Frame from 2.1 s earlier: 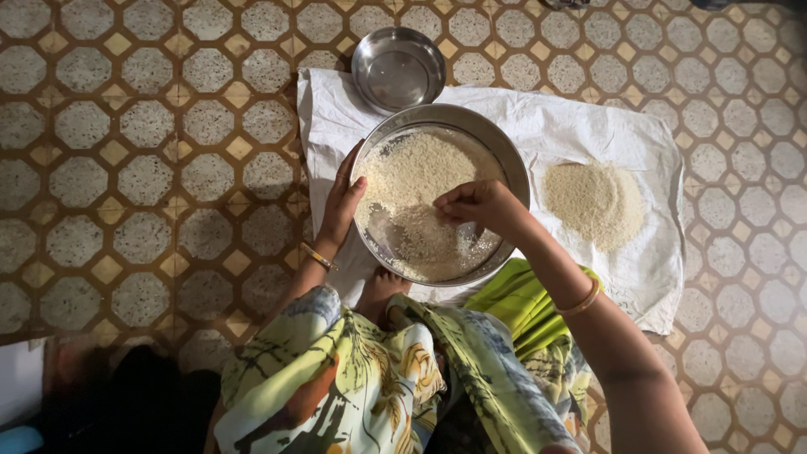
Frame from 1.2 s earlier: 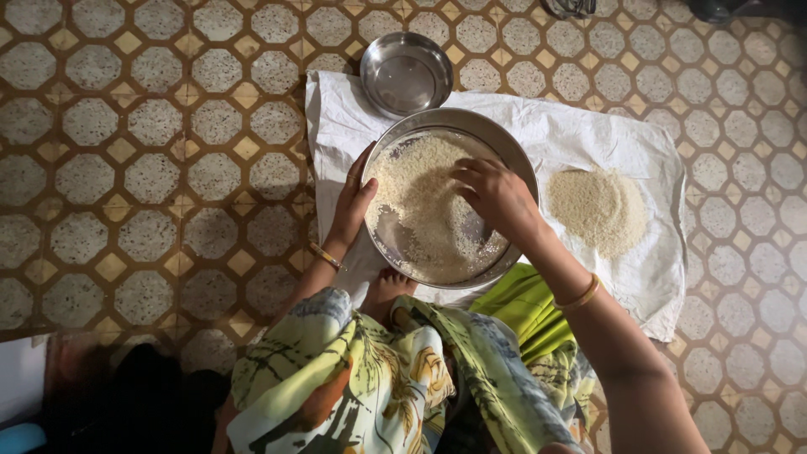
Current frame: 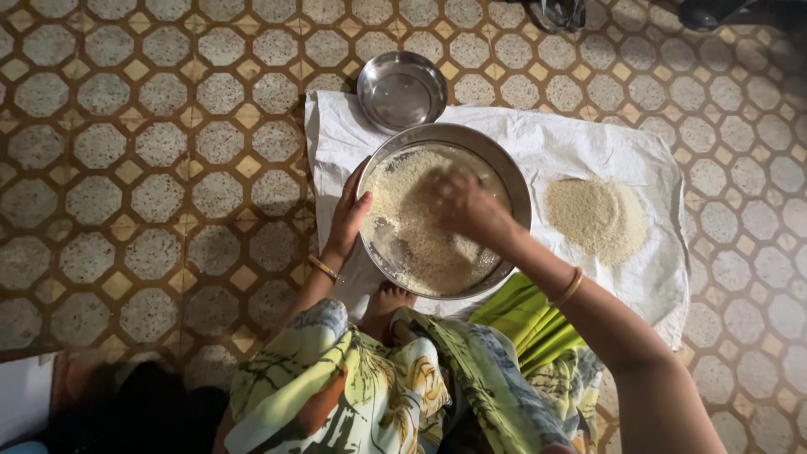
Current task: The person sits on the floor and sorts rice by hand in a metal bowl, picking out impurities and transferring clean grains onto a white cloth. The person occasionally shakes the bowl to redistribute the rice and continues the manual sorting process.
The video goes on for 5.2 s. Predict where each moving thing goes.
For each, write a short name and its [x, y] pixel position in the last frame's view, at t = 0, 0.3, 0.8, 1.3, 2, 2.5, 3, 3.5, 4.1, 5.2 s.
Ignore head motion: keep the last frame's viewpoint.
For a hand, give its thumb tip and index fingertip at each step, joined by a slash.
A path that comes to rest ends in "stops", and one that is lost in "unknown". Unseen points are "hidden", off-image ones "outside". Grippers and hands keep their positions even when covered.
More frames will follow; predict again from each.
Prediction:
right hand: [443, 187]/[436, 180] [450, 227]/[455, 217] [406, 197]/[388, 190] [409, 213]/[407, 212] [400, 168]/[404, 169] [436, 217]/[433, 213] [420, 175]/[414, 168] [419, 169]/[417, 164] [424, 163]/[415, 156] [437, 155]/[427, 148]

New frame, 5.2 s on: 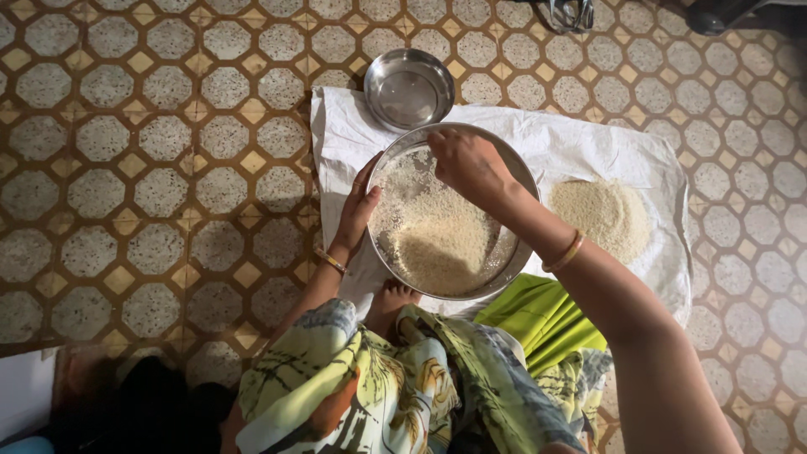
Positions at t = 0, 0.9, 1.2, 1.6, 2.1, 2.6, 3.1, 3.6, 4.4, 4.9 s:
right hand: [443, 153]/[434, 146] [451, 203]/[444, 191] [433, 185]/[423, 176] [379, 216]/[372, 181] [474, 211]/[459, 200] [418, 205]/[405, 198] [401, 186]/[396, 181] [391, 184]/[396, 183] [413, 185]/[411, 181] [422, 176]/[424, 176]

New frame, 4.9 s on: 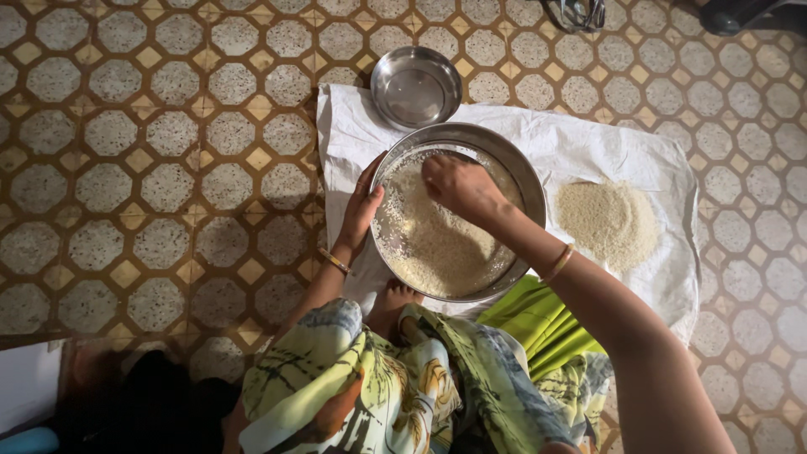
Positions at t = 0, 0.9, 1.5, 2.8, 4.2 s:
right hand: [429, 177]/[431, 177] [443, 181]/[440, 179] [416, 242]/[409, 241] [439, 125]/[436, 115] [434, 248]/[409, 240]

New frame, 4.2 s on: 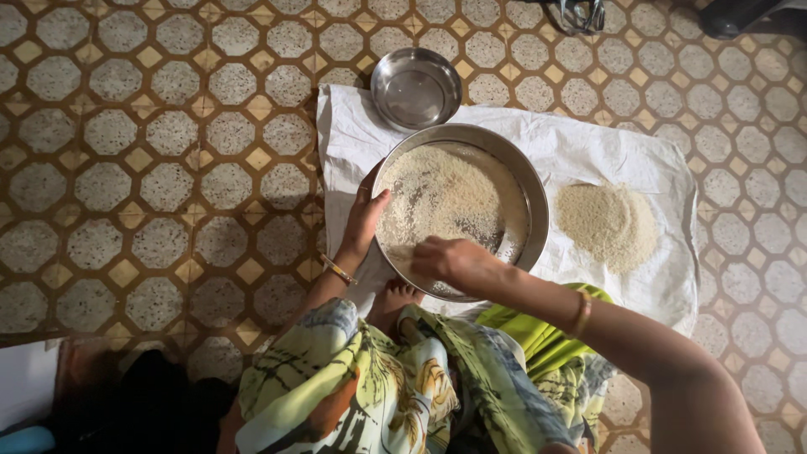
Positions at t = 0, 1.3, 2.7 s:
right hand: [436, 251]/[411, 243] [457, 248]/[446, 251] [402, 245]/[383, 230]

